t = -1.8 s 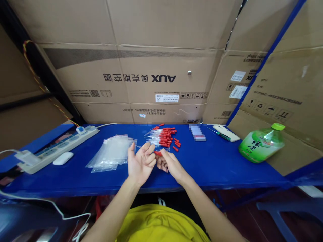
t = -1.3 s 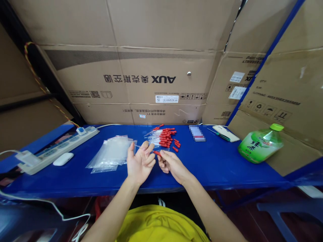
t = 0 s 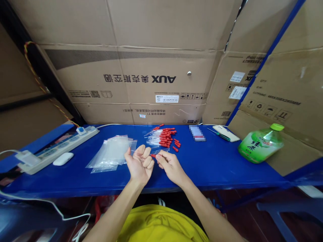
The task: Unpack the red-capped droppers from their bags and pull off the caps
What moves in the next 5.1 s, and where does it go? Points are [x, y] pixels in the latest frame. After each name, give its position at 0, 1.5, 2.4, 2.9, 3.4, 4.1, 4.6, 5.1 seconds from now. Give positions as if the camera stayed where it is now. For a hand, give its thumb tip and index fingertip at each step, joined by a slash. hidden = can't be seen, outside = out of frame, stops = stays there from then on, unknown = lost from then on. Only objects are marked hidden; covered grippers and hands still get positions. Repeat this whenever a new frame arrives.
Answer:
clear dropper tube: [142, 153] [164, 151] [161, 153] stops
red dropper cap: [154, 156] [179, 144] hidden hidden hidden hidden hidden hidden
clear dropper tube: hidden hidden hidden hidden [159, 112] [152, 122] [152, 123] [149, 123]
red dropper cap: hidden hidden hidden [163, 143] [171, 115] [164, 125] [163, 126] [160, 126]
left hand: [132, 144]/[137, 157] [159, 149]/[162, 153] [156, 155]/[157, 153] [155, 154]/[156, 152] [143, 114]/[151, 113] [145, 113]/[150, 122] [145, 113]/[148, 122] [141, 113]/[144, 123]
right hand: [156, 155]/[159, 164] [179, 147]/[181, 146] [167, 154]/[169, 151] [165, 145]/[167, 145] [170, 117]/[170, 116] [163, 124]/[162, 125] [163, 125]/[161, 128] [160, 124]/[159, 128]

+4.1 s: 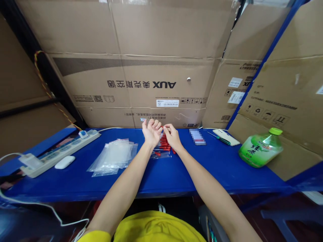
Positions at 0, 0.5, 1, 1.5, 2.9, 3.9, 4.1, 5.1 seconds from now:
clear dropper tube: [153, 126] [153, 127] [150, 127] [136, 123] hidden hidden hidden hidden
red dropper cap: [165, 128] [164, 130] [161, 130] [185, 119] hidden hidden hidden hidden
clear dropper tube: hidden hidden hidden [149, 156] [149, 156] [157, 129] [160, 125] [154, 131]
red dropper cap: hidden hidden hidden [158, 154] [158, 154] [167, 129] [170, 128] [165, 132]
left hand: [146, 117]/[151, 126] [146, 117]/[149, 126] [142, 118]/[145, 126] [122, 118]/[126, 125] [153, 151]/[153, 147] [158, 128]/[157, 125] [147, 115]/[155, 118] [148, 118]/[152, 129]
right hand: [164, 128]/[163, 129] [163, 129]/[162, 132] [161, 128]/[160, 132] [185, 120]/[181, 123] [166, 147]/[169, 148] [166, 130]/[166, 131] [168, 127]/[169, 127] [164, 129]/[165, 137]

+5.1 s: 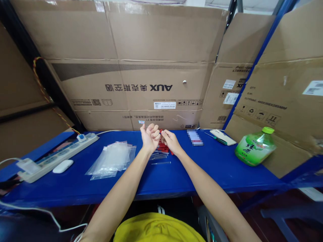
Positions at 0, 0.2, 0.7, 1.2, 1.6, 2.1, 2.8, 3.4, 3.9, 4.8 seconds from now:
clear dropper tube: [152, 132] [152, 133] [143, 130] [150, 132] [154, 134] hidden hidden hidden hidden hidden
red dropper cap: [163, 134] [162, 134] [170, 130] [175, 138] hidden hidden hidden hidden hidden hidden
clear dropper tube: hidden hidden hidden hidden hidden hidden [157, 151] [160, 132] [155, 131] [152, 134]
red dropper cap: hidden hidden hidden hidden hidden hidden [166, 150] [172, 134] [166, 133] [161, 136]
left hand: [146, 120]/[150, 131] [144, 121]/[148, 131] [130, 120]/[137, 129] [146, 118]/[150, 125] [158, 127]/[158, 132] [156, 134]/[154, 135] [158, 150]/[159, 150] [155, 125]/[157, 131] [149, 119]/[156, 129] [142, 121]/[149, 132]
right hand: [161, 131]/[163, 139] [161, 131]/[161, 138] [172, 126]/[172, 132] [174, 138]/[175, 139] [168, 137]/[171, 141] [162, 146]/[164, 147] [168, 152]/[167, 151] [171, 136]/[170, 135] [164, 134]/[165, 134] [161, 132]/[164, 139]

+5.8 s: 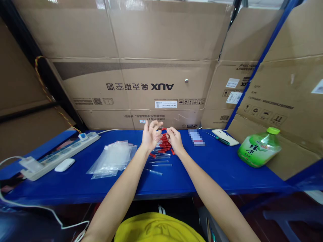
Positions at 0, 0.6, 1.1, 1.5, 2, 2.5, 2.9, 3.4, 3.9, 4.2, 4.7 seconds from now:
clear dropper tube: [155, 130] [153, 131] [152, 129] [151, 130] [148, 129] [152, 133] [155, 138] hidden hidden hidden hidden
red dropper cap: [165, 132] [164, 132] [162, 131] [162, 131] [178, 129] hidden hidden hidden hidden hidden hidden
red-capped clear dropper: hidden hidden hidden hidden [150, 154] [150, 154] [150, 154] [150, 154] [151, 151] [158, 131] [159, 132]
left hand: [148, 120]/[155, 124] [147, 121]/[149, 129] [146, 120]/[148, 130] [144, 120]/[149, 130] [139, 114]/[143, 126] [153, 122]/[154, 128] [160, 128]/[159, 133] [141, 123]/[145, 128] [141, 123]/[145, 128] [143, 120]/[152, 123] [147, 120]/[152, 130]
right hand: [167, 129]/[168, 135] [165, 127]/[163, 137] [164, 129]/[165, 137] [163, 129]/[165, 138] [175, 129]/[175, 132] [167, 143]/[174, 143] [160, 141]/[161, 144] [159, 155]/[162, 154] [154, 152]/[155, 151] [162, 135]/[163, 136] [162, 133]/[164, 133]

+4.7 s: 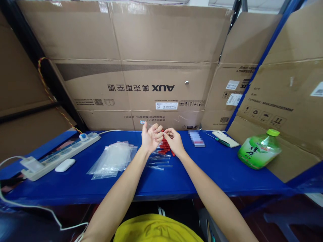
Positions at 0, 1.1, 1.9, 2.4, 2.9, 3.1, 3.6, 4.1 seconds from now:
right hand: [163, 134]/[164, 134] [164, 131]/[165, 140] [167, 127]/[163, 138] [165, 130]/[165, 139] [164, 131]/[167, 139] [164, 131]/[165, 139] [165, 130]/[163, 139] [163, 132]/[168, 139]

